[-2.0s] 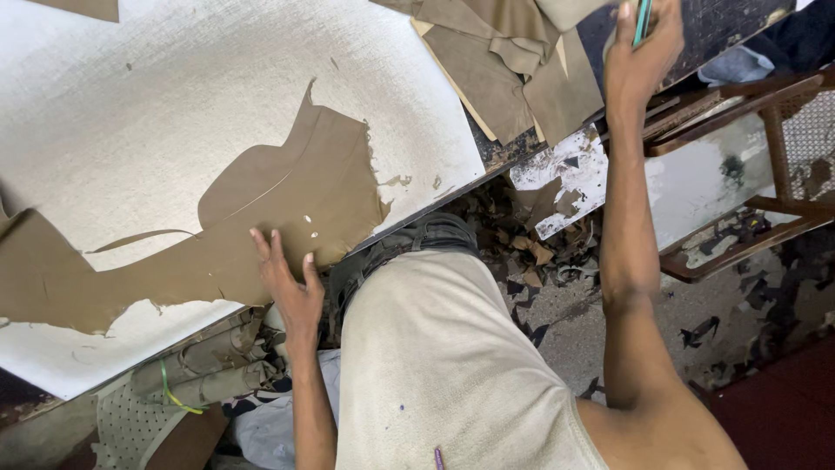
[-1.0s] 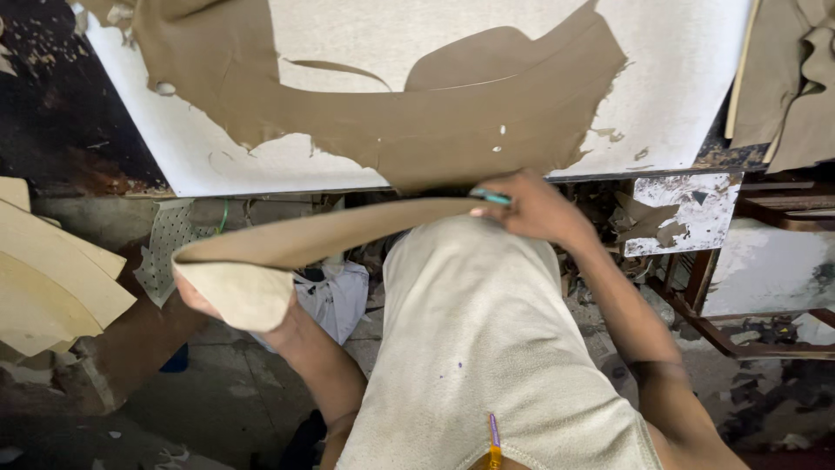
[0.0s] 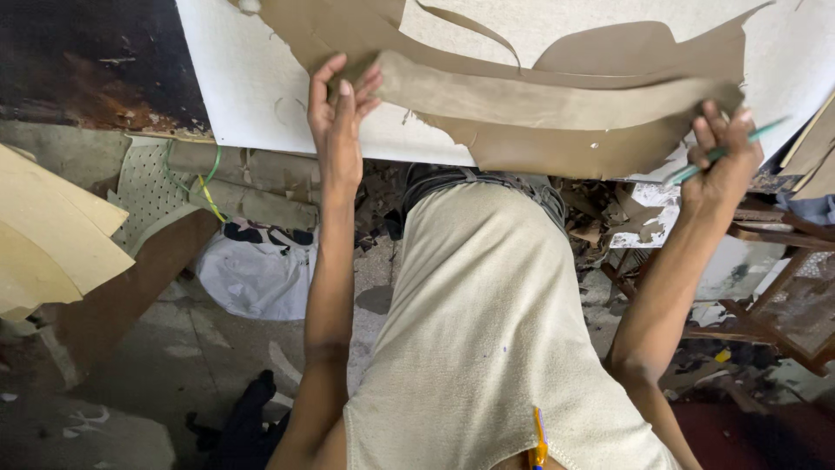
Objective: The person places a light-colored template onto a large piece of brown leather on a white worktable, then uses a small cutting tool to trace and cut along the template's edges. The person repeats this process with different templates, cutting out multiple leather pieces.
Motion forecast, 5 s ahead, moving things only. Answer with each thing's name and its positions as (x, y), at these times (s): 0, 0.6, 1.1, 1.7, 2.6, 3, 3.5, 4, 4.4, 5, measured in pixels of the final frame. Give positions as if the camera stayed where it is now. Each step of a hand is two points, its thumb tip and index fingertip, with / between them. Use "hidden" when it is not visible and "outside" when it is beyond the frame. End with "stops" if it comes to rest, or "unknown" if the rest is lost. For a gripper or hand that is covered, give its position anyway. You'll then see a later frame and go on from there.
teal cutting knife: (711, 154) (734, 67) (606, 36) (516, 104) (700, 98) (784, 95) (660, 144) (713, 115) (701, 99) (697, 109)
curved leather strip: (548, 103) (518, 86) (431, 50) (417, 55) hidden hidden hidden hidden hidden hidden
long ragged leather offcut: hidden hidden (660, 133) (660, 133) (660, 133) (660, 133) (534, 165) (582, 137) (590, 127) (573, 135)
rounded leather scrap with a pointed tail: (613, 50) (613, 50) (613, 50) (613, 50) (613, 50) (558, 55) hidden hidden hidden hidden
left hand: (346, 86)/(345, 60) (373, 85)/(380, 62) (337, 79)/(335, 54) (483, 114)/(492, 62) outside (522, 64)/(514, 57) (381, 182)/(375, 160) (471, 93)/(468, 85) (536, 126)/(533, 80) (521, 134)/(515, 89)
right hand: (740, 116)/(730, 107) (685, 81)/(735, 71) (560, 55)/(590, 14) (514, 116)/(520, 100) unknown

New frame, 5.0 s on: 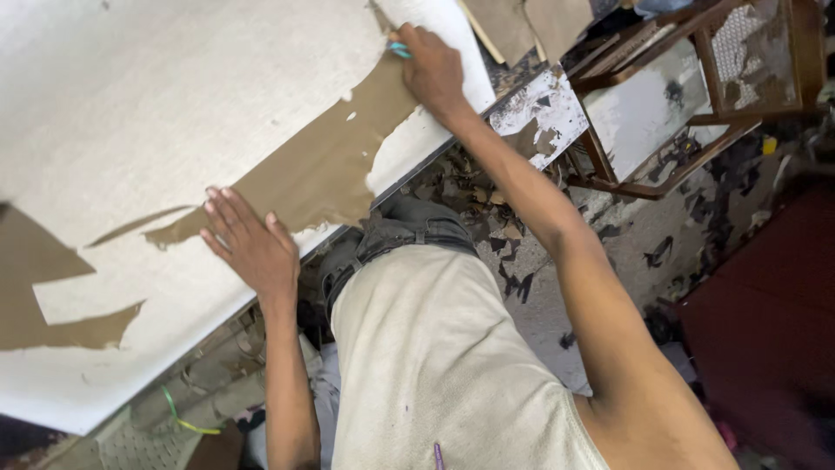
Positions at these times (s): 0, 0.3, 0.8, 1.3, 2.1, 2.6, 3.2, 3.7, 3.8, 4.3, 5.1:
teal cutting knife: (398, 50) (423, 71) (503, 103) (548, 17) outside (404, 37) (334, 176) (390, 150) (389, 150) (394, 153) (373, 138)
long ragged leather offcut: (313, 170) (354, 155) (328, 202) stops
rectangular cardboard template with a hole: hidden hidden hidden hidden hidden hidden (284, 201) (301, 184) (299, 185) (306, 180) (324, 161)
left hand: (267, 212)/(224, 189) (344, 188)/(321, 154) (677, 428)/(705, 420) outside/(666, 451) outside outside (281, 238)/(263, 230) (276, 234)/(270, 227) (276, 233)/(270, 226) (278, 233)/(271, 226) (370, 207)/(325, 178)
right hand: (407, 45)/(403, 36) (437, 73)/(436, 40) (504, 88)/(479, 96) (524, 6)/(518, 17) outside unknown

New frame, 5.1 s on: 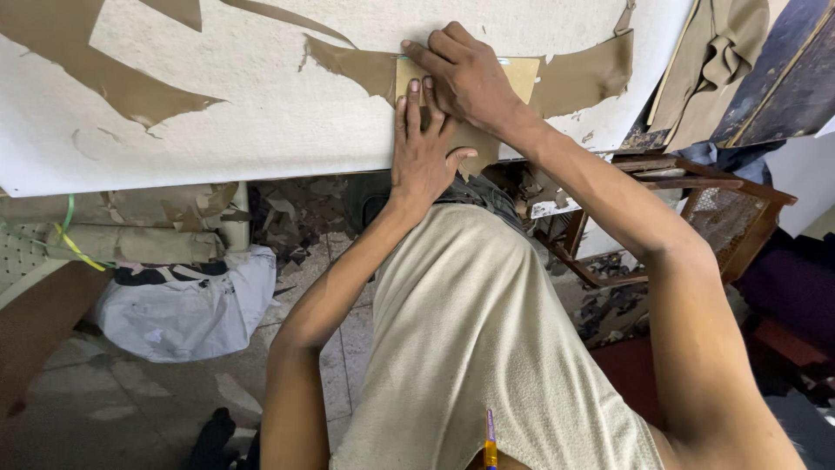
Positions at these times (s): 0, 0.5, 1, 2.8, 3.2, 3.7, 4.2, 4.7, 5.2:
teal cutting knife: (529, 89) (526, 73) (563, 82) (503, 134) (586, 103) (556, 105) (553, 102) (588, 106) (494, 112)
rectangular cardboard template with a hole: (467, 81) (442, 83) (478, 82) hidden (513, 79) (480, 78) (472, 79) (504, 65) (455, 99)
left hand: (480, 149)/(454, 97) (485, 143)/(462, 93) (506, 140)/(529, 76) unknown
right hand: (428, 76)/(405, 41) (465, 87)/(451, 55) (564, 98)/(567, 75) (513, 150)/(511, 132) (570, 102)/(584, 91) (531, 107)/(543, 88) (532, 108)/(549, 92) (545, 116)/(565, 87) (506, 126)/(497, 103)

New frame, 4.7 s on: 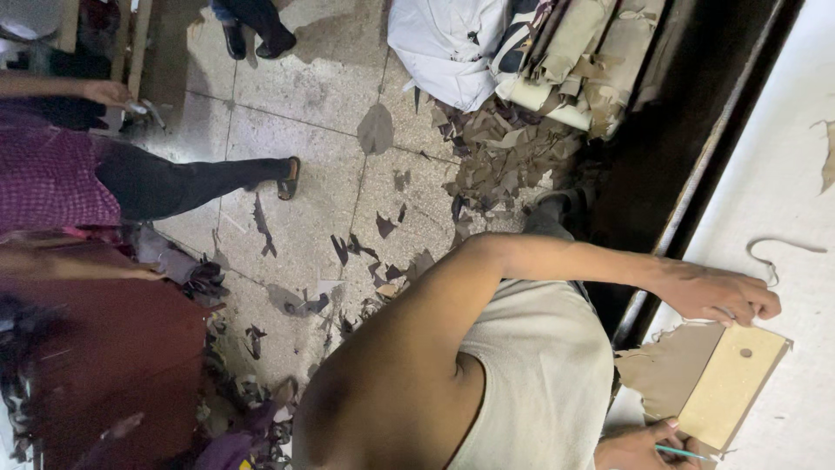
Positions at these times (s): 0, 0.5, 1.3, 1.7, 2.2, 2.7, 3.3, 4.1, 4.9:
teal cutting knife: (678, 452) (689, 371) (671, 466) outside outside outside outside outside (728, 429)
large brown leather hide: (827, 154) (827, 154) (827, 154) (827, 154) (827, 154) (827, 154) (827, 154) (827, 154) outside
long ragged leather offcut: (665, 366) (665, 366) (665, 366) (665, 366) (665, 366) (635, 454) outside (671, 406) hidden
rectangular cardboard template with a hole: (731, 385) (716, 338) (702, 418) (700, 467) outside outside outside outside outside
rectangular brown leather piece: hidden hidden hidden (704, 430) (702, 441) outside outside hidden hidden
left hand: (731, 338)/(727, 322) (712, 295)/(727, 306) (693, 353)/(706, 401) (627, 407)/(668, 432) (618, 422)/(648, 452) (650, 444)/(672, 460) outside (665, 421)/(679, 425) (723, 355)/(730, 356)
right hand: (673, 414)/(691, 432) (678, 380)/(696, 374) (621, 439)/(659, 434) outside outside unknown

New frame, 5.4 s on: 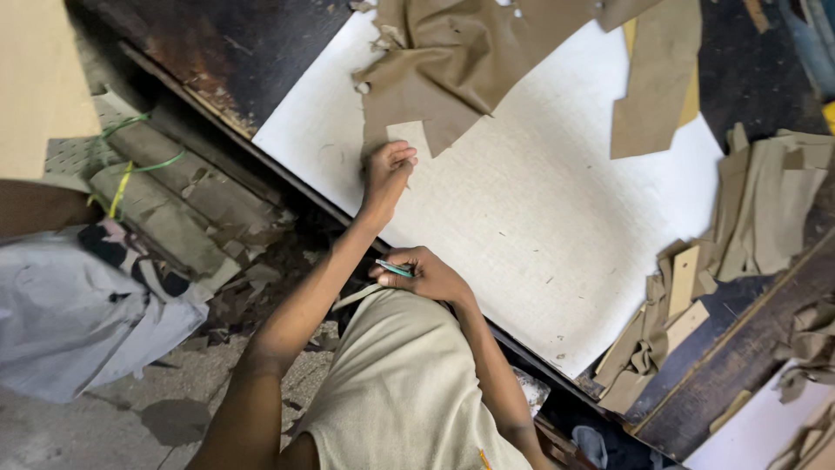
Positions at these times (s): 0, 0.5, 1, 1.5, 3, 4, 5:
teal cutting knife: (395, 269) (527, 177) (520, 150) (654, 70) (553, 390) (548, 381) (543, 363)
large brown leather hide: (457, 59) (469, 38) (463, 38) (478, 96) (523, 258) (516, 262) (497, 253)
left hand: (412, 163)/(413, 149) (441, 134)/(432, 140) (434, 152)/(423, 161) (387, 172)/(373, 171) (447, 192)/(454, 146) (399, 142)/(409, 104) (482, 236)/(494, 208)
right hand: (390, 270)/(384, 266) (525, 156)/(503, 156) (552, 101)/(521, 106) (624, 60)/(633, 71) (547, 372)/(549, 383) (547, 364)/(550, 359) (542, 352)/(552, 340)

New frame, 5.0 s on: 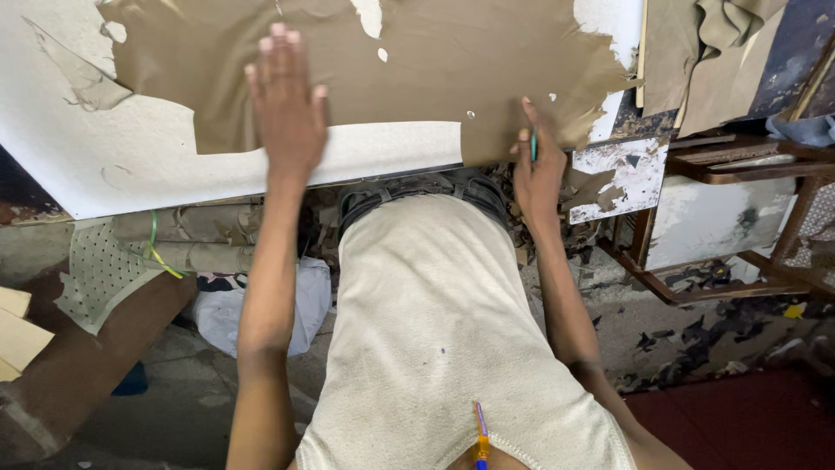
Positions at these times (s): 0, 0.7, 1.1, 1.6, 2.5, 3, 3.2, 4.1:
teal cutting knife: (534, 145) (468, 148) (273, 66) (258, 121) (522, 165) (460, 7) (449, 26) outside
large brown leather hide: (385, 65) (350, 62) (344, 53) (379, 48) (368, 39) (144, 15) (222, 105) (241, 77)
left hand: (325, 85)/(295, 40) (132, 50)/(111, 57) (123, 49)/(124, 56) (151, 31)/(147, 41) (178, 28)/(169, 42) unknown
right hand: (524, 134)/(530, 104) (455, 141)/(459, 120) (267, 109)/(253, 23) (262, 149)/(239, 96) (502, 149)/(510, 163) outside/(448, 7) (418, 9)/(432, 23) outside

